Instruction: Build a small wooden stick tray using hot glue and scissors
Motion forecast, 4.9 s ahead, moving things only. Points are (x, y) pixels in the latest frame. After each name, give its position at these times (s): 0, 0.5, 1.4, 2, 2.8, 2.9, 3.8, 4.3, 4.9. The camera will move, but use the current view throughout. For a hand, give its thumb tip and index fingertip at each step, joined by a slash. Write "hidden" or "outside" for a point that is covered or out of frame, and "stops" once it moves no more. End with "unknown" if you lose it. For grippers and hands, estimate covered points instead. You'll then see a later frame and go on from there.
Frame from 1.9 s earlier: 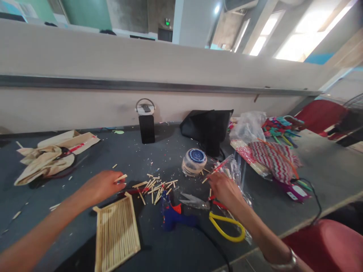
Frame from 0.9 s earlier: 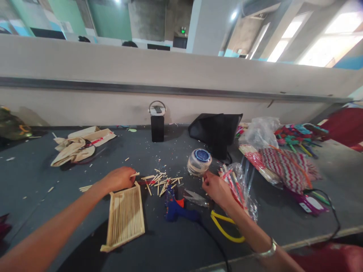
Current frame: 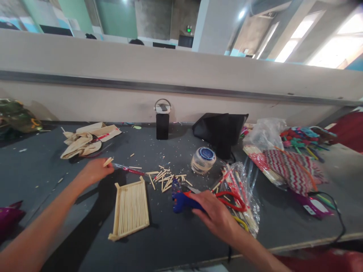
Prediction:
blue hot glue gun: (184, 201) (213, 157) (218, 151) (200, 178) (226, 153) (222, 148) (212, 151) stops
bunch of long wooden sticks: (107, 163) (111, 166) (162, 184) (168, 174) (168, 204) (164, 208) (158, 223) (162, 234) (152, 213)
left hand: (113, 168)/(108, 171) (121, 167)/(121, 166) (182, 167)/(181, 173) (181, 167)/(176, 179) (187, 180)/(185, 182) (183, 179)/(182, 186) (164, 186)/(168, 189) (161, 190)/(167, 199) (171, 186)/(172, 194)
right hand: (196, 211)/(188, 195) (226, 161)/(219, 154) (225, 161)/(219, 158) (207, 194)/(202, 189) (233, 171)/(229, 161) (234, 157)/(228, 149) (228, 154)/(223, 144) (219, 175)/(226, 161) (248, 200)/(257, 189)

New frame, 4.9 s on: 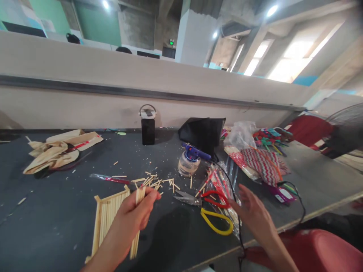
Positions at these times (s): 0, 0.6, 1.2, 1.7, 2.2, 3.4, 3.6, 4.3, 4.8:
blue hot glue gun: (196, 153) (204, 155) (206, 150) (206, 150) (193, 156) stops
wooden stick tray: (109, 221) (109, 221) (109, 221) (109, 221) (109, 221) (116, 225) stops
bunch of long wooden sticks: (137, 223) (170, 145) (173, 151) (173, 151) (193, 188) (155, 207) (152, 209) stops
left hand: (157, 190)/(159, 199) (205, 158)/(198, 153) (206, 157)/(198, 152) (212, 157)/(199, 151) (211, 178)/(212, 190) (99, 203)/(102, 194) (104, 203)/(107, 198) stops
right hand: (231, 197)/(238, 185) (254, 193)/(248, 192) (233, 162)/(232, 156) (220, 188)/(214, 184) (197, 212)/(196, 188) (174, 209)/(161, 206) (169, 207)/(161, 202) (143, 187)/(139, 184) (140, 189)/(138, 188)

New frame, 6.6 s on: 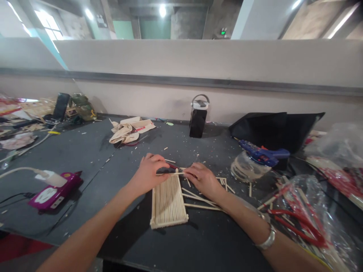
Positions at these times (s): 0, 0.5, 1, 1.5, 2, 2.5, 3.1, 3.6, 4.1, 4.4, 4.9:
red and yellow scissors: (272, 221) (272, 221) (272, 221) (272, 221) (272, 221) (272, 221) (272, 221) (272, 221) (270, 218) (309, 244) (283, 251)
single wooden stick: (175, 174) (174, 173) (171, 174) (171, 172) (173, 172) (177, 172) (177, 172) (181, 162) (238, 190) (241, 190) (270, 201)
left hand: (169, 174)/(170, 170) (170, 176)/(173, 171) (160, 178)/(164, 175) (160, 176)/(163, 175) (167, 175)/(169, 174) (173, 173)/(174, 176) (173, 174)/(174, 177) (170, 170)/(172, 169) (231, 215)/(233, 218) (239, 209)/(238, 212) (265, 220)/(258, 227)
right hand: (184, 173)/(182, 175) (184, 173)/(181, 174) (183, 173)/(181, 174) (184, 172)/(181, 173) (183, 172)/(180, 173) (183, 172)/(181, 173) (183, 172)/(180, 173) (230, 187)/(222, 177) (290, 241)/(272, 213) (299, 248)/(291, 219) (281, 254)/(269, 212)

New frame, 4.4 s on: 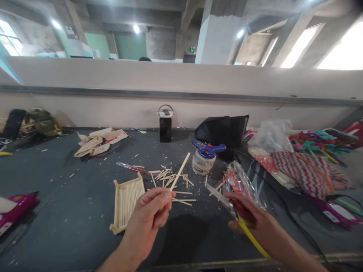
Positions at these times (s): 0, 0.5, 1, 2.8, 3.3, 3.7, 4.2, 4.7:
red and yellow scissors: (236, 213) (209, 220) (204, 222) hidden hidden hidden (191, 214) (188, 232)
single wooden stick: (176, 180) (192, 184) (196, 193) (195, 233) (192, 235) (172, 205) (159, 192) (128, 191)
left hand: (171, 194)/(173, 197) (186, 197)/(185, 204) (191, 203)/(193, 212) (190, 244)/(193, 244) (193, 247)/(194, 246) (173, 203)/(172, 217) (156, 192)/(160, 198) (123, 195)/(130, 195)
right hand: (231, 219)/(226, 197) (212, 224)/(201, 194) (210, 228)/(196, 192) unknown

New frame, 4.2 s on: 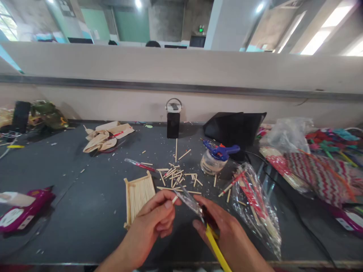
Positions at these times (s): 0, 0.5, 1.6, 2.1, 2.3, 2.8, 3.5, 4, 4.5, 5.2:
red and yellow scissors: (204, 219) (206, 236) (196, 235) stops
single wooden stick: (175, 199) (139, 192) (135, 179) stops
left hand: (172, 200)/(176, 206) (135, 196)/(141, 196) (130, 182)/(132, 179) (130, 180)/(132, 182) (129, 180)/(132, 182) (130, 179)/(132, 182) (128, 180)/(131, 182) (128, 181)/(131, 183) (128, 183)/(131, 184) (130, 182)/(133, 182)
right hand: (200, 221)/(195, 199) (208, 234)/(195, 224) (146, 176)/(145, 180) (143, 176)/(144, 177) (147, 174)/(144, 168) (146, 174)/(146, 176) (146, 175)/(145, 176) (145, 174)/(145, 177) (146, 175)/(143, 178) (143, 175)/(143, 173)

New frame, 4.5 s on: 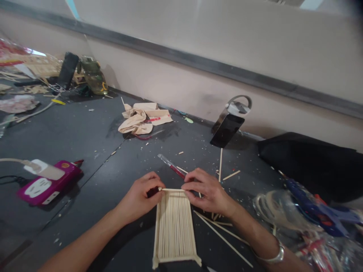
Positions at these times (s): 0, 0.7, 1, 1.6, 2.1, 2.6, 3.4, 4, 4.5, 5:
single wooden stick: (172, 190) (175, 190) (195, 196) outside outside outside outside outside outside outside
left hand: (163, 191)/(166, 194) (168, 193)/(169, 191) (165, 203)/(168, 190) outside outside outside unknown
right hand: (188, 190)/(183, 192) (183, 188)/(182, 185) (213, 196)/(211, 204) outside unknown

